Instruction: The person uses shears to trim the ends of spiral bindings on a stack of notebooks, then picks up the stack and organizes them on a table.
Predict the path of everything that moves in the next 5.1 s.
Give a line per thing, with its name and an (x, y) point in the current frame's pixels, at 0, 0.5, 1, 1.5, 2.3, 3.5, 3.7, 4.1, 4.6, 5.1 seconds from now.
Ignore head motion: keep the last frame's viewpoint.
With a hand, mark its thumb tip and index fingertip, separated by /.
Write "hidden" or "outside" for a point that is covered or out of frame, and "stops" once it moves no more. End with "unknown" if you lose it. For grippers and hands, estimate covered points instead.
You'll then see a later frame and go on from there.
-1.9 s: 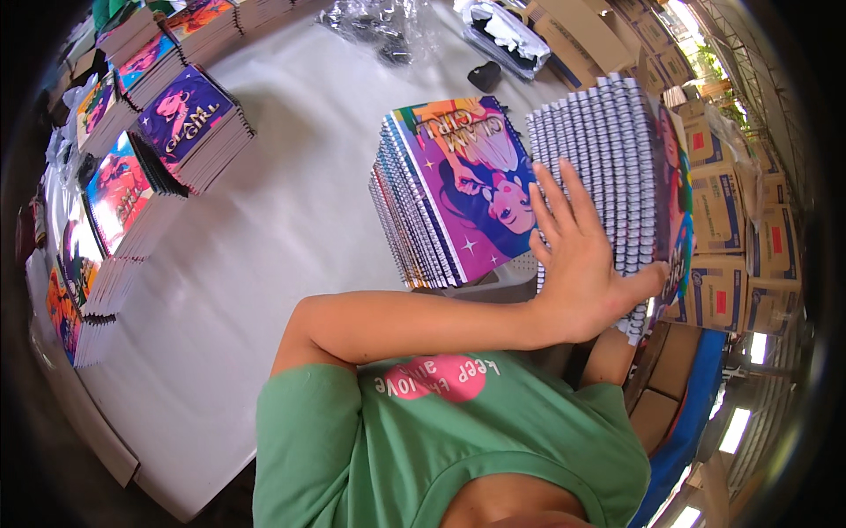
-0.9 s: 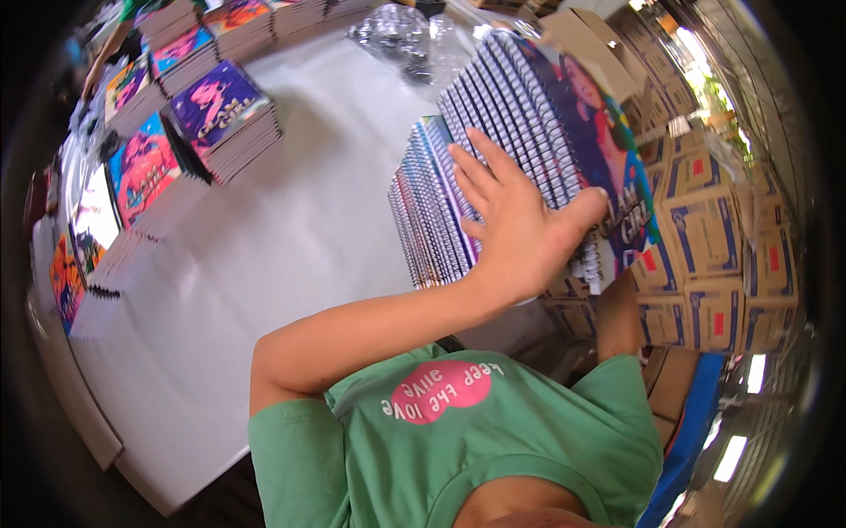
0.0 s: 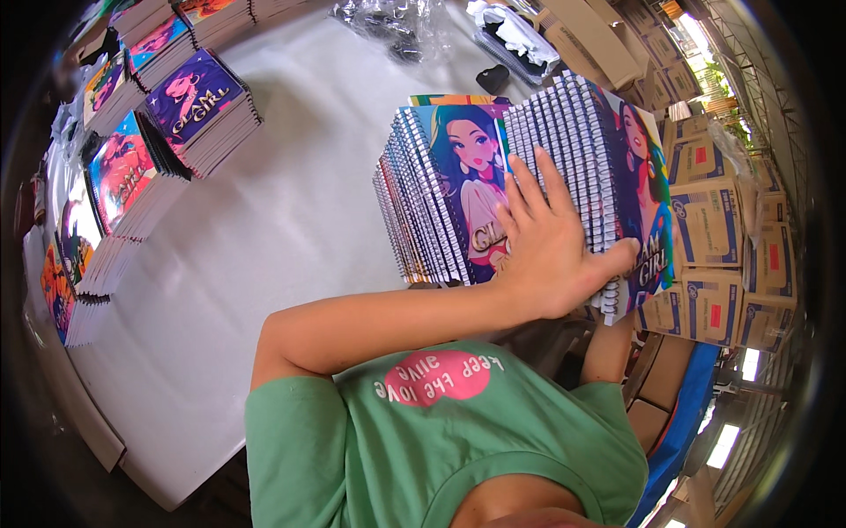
stack of blue-green Glam Girl notebooks: (595, 178) (579, 192) (571, 195) (606, 192) (288, 224) (188, 405) (193, 406) (202, 401) (206, 357) (221, 357)
single blue-green Glam Girl notebook: hidden hidden hidden hidden hidden (324, 267) (325, 294) (254, 314) hidden hidden
left hand: (623, 252)/(530, 157) (596, 248)/(516, 153) (564, 249)/(489, 166) (634, 256)/(538, 161) (164, 336)/(209, 255) (170, 368)/(200, 296) (171, 370)/(200, 300) (160, 399)/(175, 331) (185, 402)/(187, 360) (246, 415)/(188, 379)
right hand: (656, 223)/(654, 204) (652, 215)/(645, 198) (654, 191)/(642, 175) (666, 174)/(648, 160) (330, 75)/(279, 140) (392, 228)/(382, 177) (399, 249)/(390, 199) (277, 299)/(275, 237) (199, 374)/(197, 296) (228, 359)/(163, 332)

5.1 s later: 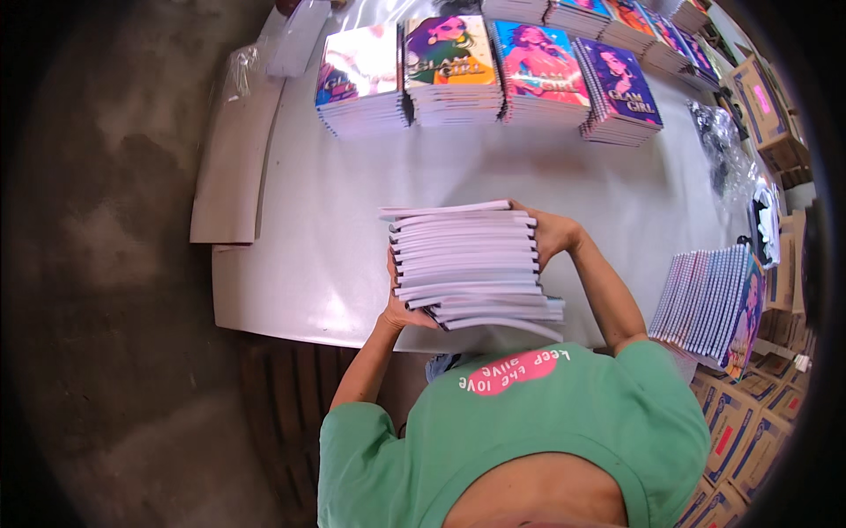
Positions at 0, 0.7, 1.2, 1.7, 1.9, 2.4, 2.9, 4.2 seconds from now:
stack of blue-green Glam Girl notebooks: (469, 267) (475, 286) (447, 224) (358, 165) stops
stack of purple Glam Girl notebooks: (720, 306) (720, 306) (720, 306) (720, 306) (720, 306) (720, 306) (716, 295) (694, 283)
stack of orange-red Glam Girl notebooks: hidden hidden hidden hidden hidden hidden (682, 338) (700, 300)
left hand: (432, 327)/(400, 253) (436, 318)/(425, 235) (391, 252)/(379, 191) (317, 156)/(339, 163) (311, 149)/(334, 156) (377, 142)/(365, 107) (739, 276)/(698, 279) (704, 245)/(695, 244)
right hand: (534, 283)/(483, 207) (511, 299)/(503, 238) (498, 299)/(463, 250) (399, 165)/(387, 165) (400, 168)/(389, 165) (645, 326)/(640, 258) (751, 319)/(733, 299) (736, 293)/(727, 293)

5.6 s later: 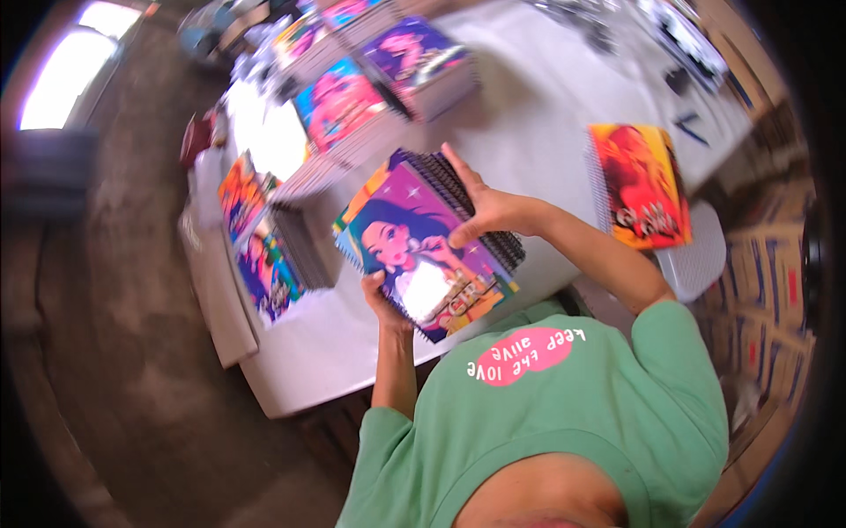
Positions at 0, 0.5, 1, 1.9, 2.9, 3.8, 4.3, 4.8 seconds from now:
stack of purple Glam Girl notebooks: (426, 244) (391, 267) (345, 230) (334, 220) (320, 219) stops
stack of orange-red Glam Girl notebooks: (638, 186) (638, 186) (638, 186) (638, 186) (632, 193) (431, 167) (412, 170) (396, 169)
left hand: (377, 272)/(396, 244) (391, 326)/(354, 270) (313, 239)/(303, 233) (277, 233)/(233, 188) (603, 172)/(612, 177) (401, 181)/(411, 174) (387, 153)/(331, 122) (503, 122)/(482, 89)
right hand: (449, 247)/(453, 148) (444, 273)/(403, 200) (385, 203)/(372, 197) (337, 201)/(337, 210) (675, 177)/(648, 175) (471, 125)/(447, 144) (434, 154)/(412, 166) (516, 159)/(484, 152)

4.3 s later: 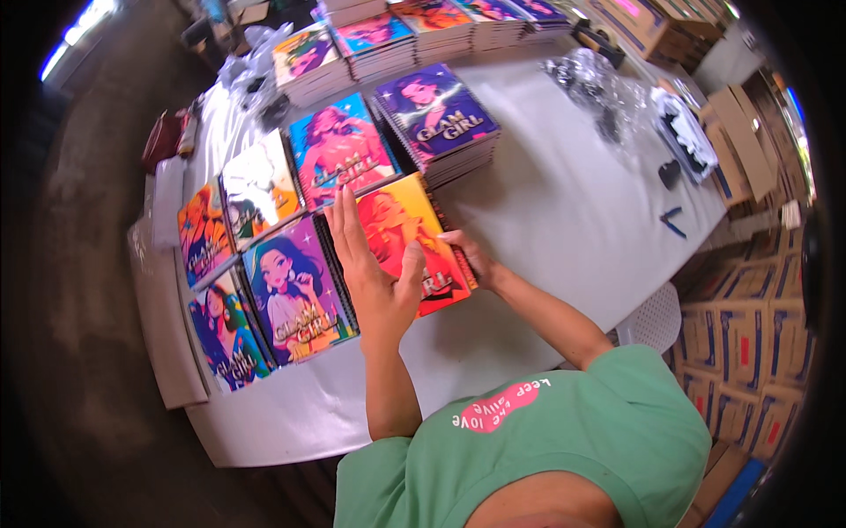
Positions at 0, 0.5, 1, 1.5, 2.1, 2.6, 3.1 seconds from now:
stack of orange-red Glam Girl notebooks: (412, 246) (394, 242) (394, 242) (394, 242) (394, 242) (394, 242) hidden
white plastic stool: (650, 317) (650, 317) (650, 317) (636, 318) (626, 367) (731, 318) hidden
left hand: (410, 243)/(350, 191) (538, 230)/(518, 183) (643, 314)/(643, 269) (618, 290)/(635, 251) (622, 309)/(634, 269) (700, 227)/(702, 200) (773, 165)/(776, 162)
right hand: (442, 234)/(410, 240) (528, 258)/(490, 238) (624, 357)/(617, 348) (605, 375)/(597, 354) (618, 402)/(616, 413) (747, 275)/(752, 270) (769, 193)/(767, 161)

